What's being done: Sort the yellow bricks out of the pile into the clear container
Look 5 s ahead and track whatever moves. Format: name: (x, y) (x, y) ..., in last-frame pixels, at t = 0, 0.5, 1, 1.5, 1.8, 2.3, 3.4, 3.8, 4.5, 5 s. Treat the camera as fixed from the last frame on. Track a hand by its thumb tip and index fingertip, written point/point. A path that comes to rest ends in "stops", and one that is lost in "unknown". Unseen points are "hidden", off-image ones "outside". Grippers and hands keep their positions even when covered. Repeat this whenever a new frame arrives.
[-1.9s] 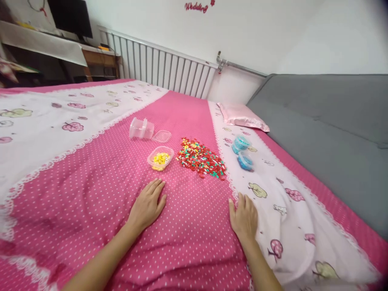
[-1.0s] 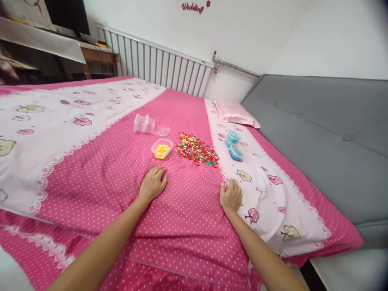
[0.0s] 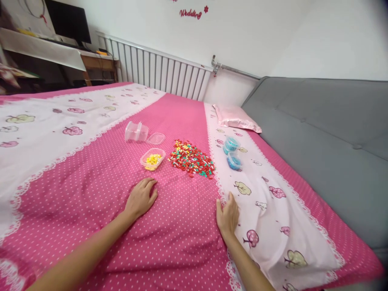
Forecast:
handful of small yellow bricks: hidden hidden hidden hidden hidden hidden hidden hidden (196, 157) (186, 155)
left hand: (157, 190)/(158, 183) (188, 137)/(191, 139) (178, 135)/(184, 139) (181, 145)/(187, 146) (180, 145)/(186, 145) (180, 145)/(186, 145) (182, 146)/(187, 146) (182, 147)/(187, 146) (182, 147)/(187, 146) (184, 149)/(190, 148)
right hand: (221, 200)/(230, 193) (203, 156)/(200, 151) (200, 160)/(196, 159) (196, 167)/(196, 165) (198, 165)/(196, 164) (196, 167)/(195, 164) (198, 165)/(196, 164) (198, 168)/(194, 164) (197, 158)/(195, 155) (196, 146)/(193, 142)

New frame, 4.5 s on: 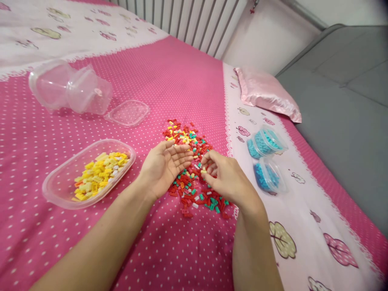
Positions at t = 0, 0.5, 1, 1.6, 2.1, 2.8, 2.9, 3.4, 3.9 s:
handful of small yellow bricks: (204, 171) (182, 163) (166, 150) (166, 151) (166, 152) (183, 165) (185, 167) (159, 146) (139, 139)
left hand: (176, 146)/(187, 147) (180, 149)/(193, 147) (156, 134)/(175, 133) (157, 135)/(173, 134) (158, 137)/(173, 134) (178, 148)/(191, 148) (183, 151)/(195, 150) (150, 132)/(164, 122) (124, 123)/(135, 113)
right hand: (205, 173)/(202, 167) (209, 152)/(204, 140) (198, 180)/(184, 172) (198, 180)/(186, 173) (199, 180)/(193, 179) (199, 159)/(202, 154) (198, 159)/(200, 152) (187, 159)/(182, 150) (155, 181)/(142, 172)

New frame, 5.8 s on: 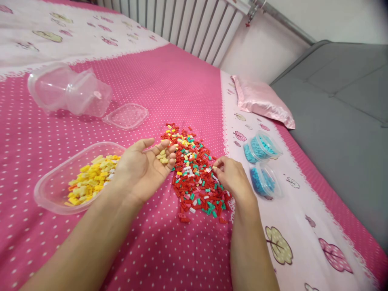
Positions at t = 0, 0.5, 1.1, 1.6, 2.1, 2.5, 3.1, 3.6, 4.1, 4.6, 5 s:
handful of small yellow bricks: (162, 157) (163, 158) (170, 164) (181, 170) (170, 164) (171, 164) (171, 164) (171, 164) (177, 167) (171, 164) (171, 165)
left hand: (157, 144)/(167, 139) (158, 144)/(167, 139) (166, 151)/(174, 146) (180, 160)/(189, 155) (168, 152)/(175, 147) (167, 152)/(174, 146) (167, 151)/(174, 146) (168, 153)/(174, 149) (173, 154)/(182, 150) (168, 153)/(175, 148) (168, 153)/(175, 148)
right hand: (217, 169)/(213, 168) (209, 174)/(203, 170) (209, 163)/(207, 162) (200, 166)/(192, 153) (203, 177)/(196, 171) (201, 177)/(196, 173) (198, 175)/(191, 169) (201, 164)/(199, 164) (200, 161)/(197, 158) (198, 187)/(200, 184) (201, 179)/(199, 180)

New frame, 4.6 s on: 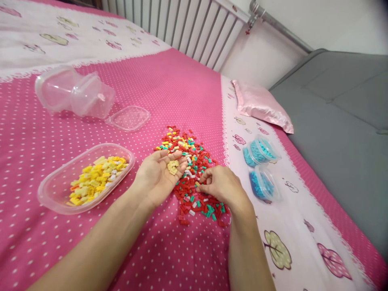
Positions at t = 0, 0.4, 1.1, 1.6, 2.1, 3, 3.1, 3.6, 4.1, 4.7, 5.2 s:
left hand: (170, 155)/(177, 150) (170, 155)/(177, 150) (174, 157)/(182, 153) (164, 152)/(172, 148) (163, 150)/(171, 148) (164, 151)/(170, 148) (164, 151)/(170, 148) (164, 152)/(171, 148) (175, 156)/(186, 153) (165, 152)/(170, 146) (165, 153)/(171, 146)
right hand: (198, 189)/(200, 186) (201, 181)/(200, 183) (202, 157)/(195, 151) (193, 186)/(189, 187) (198, 181)/(194, 179) (193, 187)/(184, 186) (194, 187)/(187, 186) (204, 182)/(203, 182) (193, 164)/(191, 160) (192, 168)/(187, 166) (189, 176)/(186, 173)

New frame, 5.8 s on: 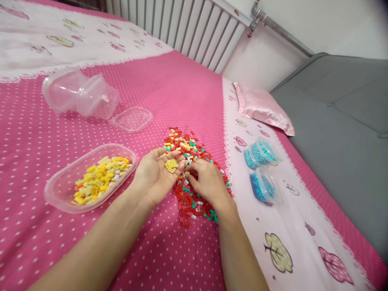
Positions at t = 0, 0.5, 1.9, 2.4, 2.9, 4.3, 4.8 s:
handful of small yellow bricks: (172, 165) (172, 166) (173, 168) (179, 170) (171, 165) (168, 164) (159, 159)
left hand: (168, 152)/(175, 148) (169, 153)/(175, 149) (170, 156)/(175, 151) (176, 158)/(182, 153) (168, 153)/(174, 149) (165, 151)/(170, 148) (154, 147)/(155, 143)
right hand: (188, 174)/(185, 173) (189, 174)/(185, 172) (204, 158)/(206, 153) (203, 158)/(203, 147) (191, 183)/(187, 181) (185, 188)/(180, 186) (183, 179)/(180, 177)

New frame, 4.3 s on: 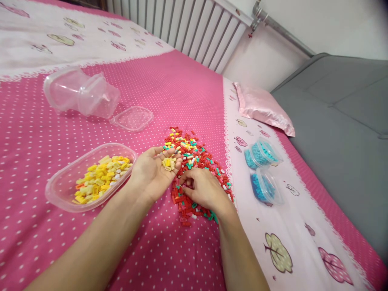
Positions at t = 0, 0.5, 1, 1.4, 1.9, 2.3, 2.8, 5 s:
handful of small yellow bricks: (169, 163) (160, 158) (158, 157) (160, 158) (168, 163) (181, 170) (167, 161) (175, 168)
left hand: (166, 151)/(171, 147) (155, 146)/(156, 143) (152, 146)/(154, 142) (154, 147)/(155, 142) (164, 151)/(169, 146) (177, 157)/(187, 152) (169, 154)/(171, 145) (177, 158)/(177, 151)
right hand: (186, 187)/(180, 186) (183, 178)/(181, 177) (168, 182)/(165, 178) (173, 180)/(171, 178) (193, 164)/(192, 158) (200, 161)/(199, 148) (188, 175)/(181, 174) (228, 168)/(230, 158)

